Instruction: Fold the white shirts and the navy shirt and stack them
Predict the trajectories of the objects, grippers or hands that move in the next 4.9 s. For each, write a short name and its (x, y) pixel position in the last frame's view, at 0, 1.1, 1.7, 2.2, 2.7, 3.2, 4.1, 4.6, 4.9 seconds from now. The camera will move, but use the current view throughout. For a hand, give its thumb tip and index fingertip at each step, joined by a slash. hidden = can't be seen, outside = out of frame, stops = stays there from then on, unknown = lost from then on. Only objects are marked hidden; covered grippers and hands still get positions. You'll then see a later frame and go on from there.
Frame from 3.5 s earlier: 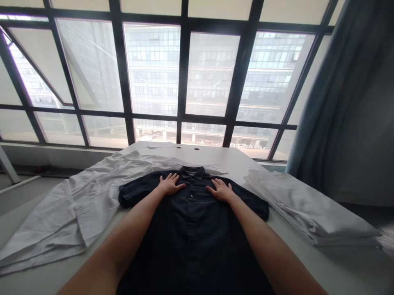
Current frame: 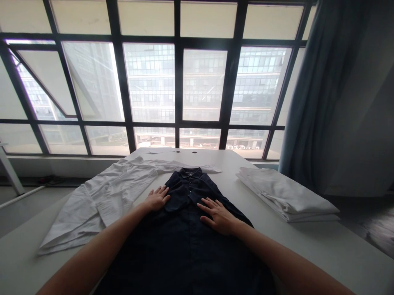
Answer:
navy short-sleeved shirt: (188, 225) (190, 213) (190, 215) (189, 226) (191, 232) (193, 240) (210, 236) (206, 238) (193, 232)
left hand: (169, 197)/(169, 189) (177, 180)/(175, 175) (182, 193)/(178, 185) (169, 206)/(169, 195) unknown
right hand: (200, 218)/(197, 204) (201, 183)/(205, 177) (197, 195)/(200, 186) (212, 222)/(210, 206) (237, 220)/(238, 202) (248, 237)/(235, 221) (248, 244)/(240, 238) (232, 239)/(224, 234) (201, 273)/(191, 261)

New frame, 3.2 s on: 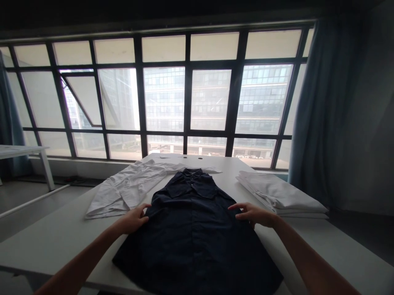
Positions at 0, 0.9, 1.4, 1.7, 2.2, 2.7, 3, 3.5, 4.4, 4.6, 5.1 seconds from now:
navy short-sleeved shirt: (193, 223) (207, 220) (203, 221) (192, 216) (193, 221) (193, 223) (192, 222) (192, 217) (192, 223) (192, 221) (193, 218)
left hand: (150, 218)/(152, 208) (195, 243)/(204, 236) (188, 211)/(189, 210) (183, 226)/(186, 214) (172, 243)/(179, 228) (165, 248)/(171, 246) (165, 259)/(167, 253) (188, 288)/(189, 277) (168, 250)/(180, 212) (163, 263)/(181, 216) (167, 246)/(183, 220)
right hand: (235, 218)/(228, 209) (233, 221)/(230, 221) (221, 218)/(216, 215) (196, 236)/(190, 231) (194, 239)/(193, 236) (205, 239)/(196, 234) (203, 242)/(195, 237) (198, 255)/(198, 249) (187, 246)/(184, 217) (189, 251)/(184, 217) (176, 278)/(175, 254)

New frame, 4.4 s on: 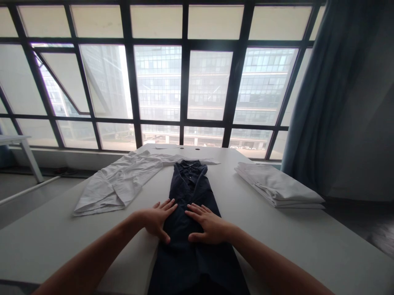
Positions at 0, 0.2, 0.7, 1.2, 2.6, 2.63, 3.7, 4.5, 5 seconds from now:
navy short-sleeved shirt: (192, 217) (192, 216) (194, 212) (194, 215) (192, 206) (192, 205) (193, 201) stops
left hand: (167, 246)/(178, 205) (162, 259)/(180, 209) (166, 243)/(182, 214) unknown
right hand: (188, 242)/(183, 211) (190, 248)/(184, 211) (177, 279)/(175, 252) (159, 289)/(170, 281) (184, 242)/(178, 219) (185, 242)/(178, 218) (185, 244)/(178, 218) (185, 238)/(175, 225) (185, 239)/(176, 224)

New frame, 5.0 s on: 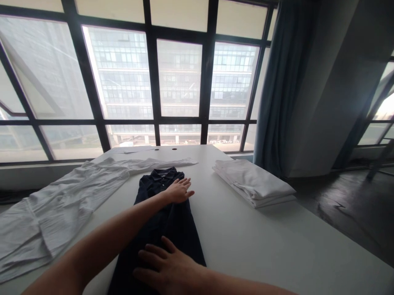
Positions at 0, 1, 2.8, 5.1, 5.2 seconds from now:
navy short-sleeved shirt: (163, 221) (163, 235) (163, 205) (166, 219) (172, 228)
left hand: (193, 190)/(191, 183) (149, 203)/(157, 197) (146, 174)/(145, 182) unknown
right hand: outside/(132, 273) (186, 223)/(177, 213) (178, 183)/(180, 183) (193, 235)/(189, 216) (200, 243)/(194, 226)

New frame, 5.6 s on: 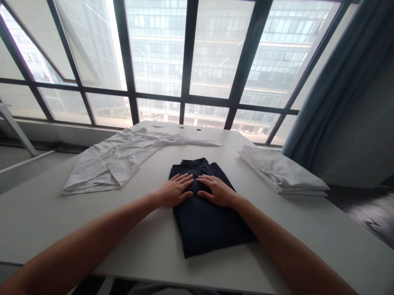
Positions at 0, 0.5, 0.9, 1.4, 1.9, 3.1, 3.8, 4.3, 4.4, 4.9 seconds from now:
navy short-sleeved shirt: (206, 201) (210, 206) (209, 196) (204, 201) (228, 187) (286, 160) (294, 169) stops
white long-sleeved shirt: (114, 158) (114, 158) (114, 158) (114, 158) (114, 158) (114, 158) (114, 158) (113, 160) (121, 164) (171, 200)
left hand: (193, 192)/(196, 180) (179, 177)/(179, 167) (212, 242)/(221, 208) (178, 179)/(179, 170) (179, 179)/(179, 171) (179, 180)/(179, 172) (161, 166)/(159, 160) (153, 164)/(150, 167) (162, 174)/(162, 179) (152, 168)/(150, 165)
right hand: (200, 189)/(197, 177) (215, 174)/(218, 169) (219, 177)/(227, 181) (219, 176)/(221, 181) (234, 163)/(235, 160) (249, 163)/(254, 157) (240, 173)/(241, 163) (219, 181)/(215, 176) (219, 181)/(215, 176) (229, 166)/(231, 162)

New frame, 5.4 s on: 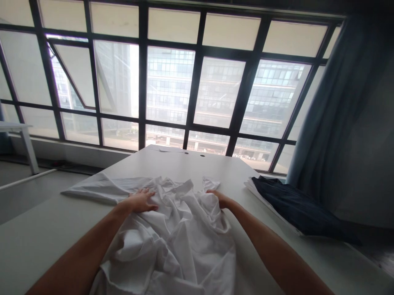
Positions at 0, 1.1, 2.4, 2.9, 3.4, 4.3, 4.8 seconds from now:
white long-sleeved shirt: (172, 232) (195, 225) (210, 226) (209, 226) (209, 223) (207, 233) (205, 236)
left hand: (157, 207)/(155, 193) (174, 196)/(169, 186) (174, 224)/(164, 222) outside/(185, 271) (192, 290)/(195, 290) (174, 242)/(181, 211) (197, 206)/(189, 208)

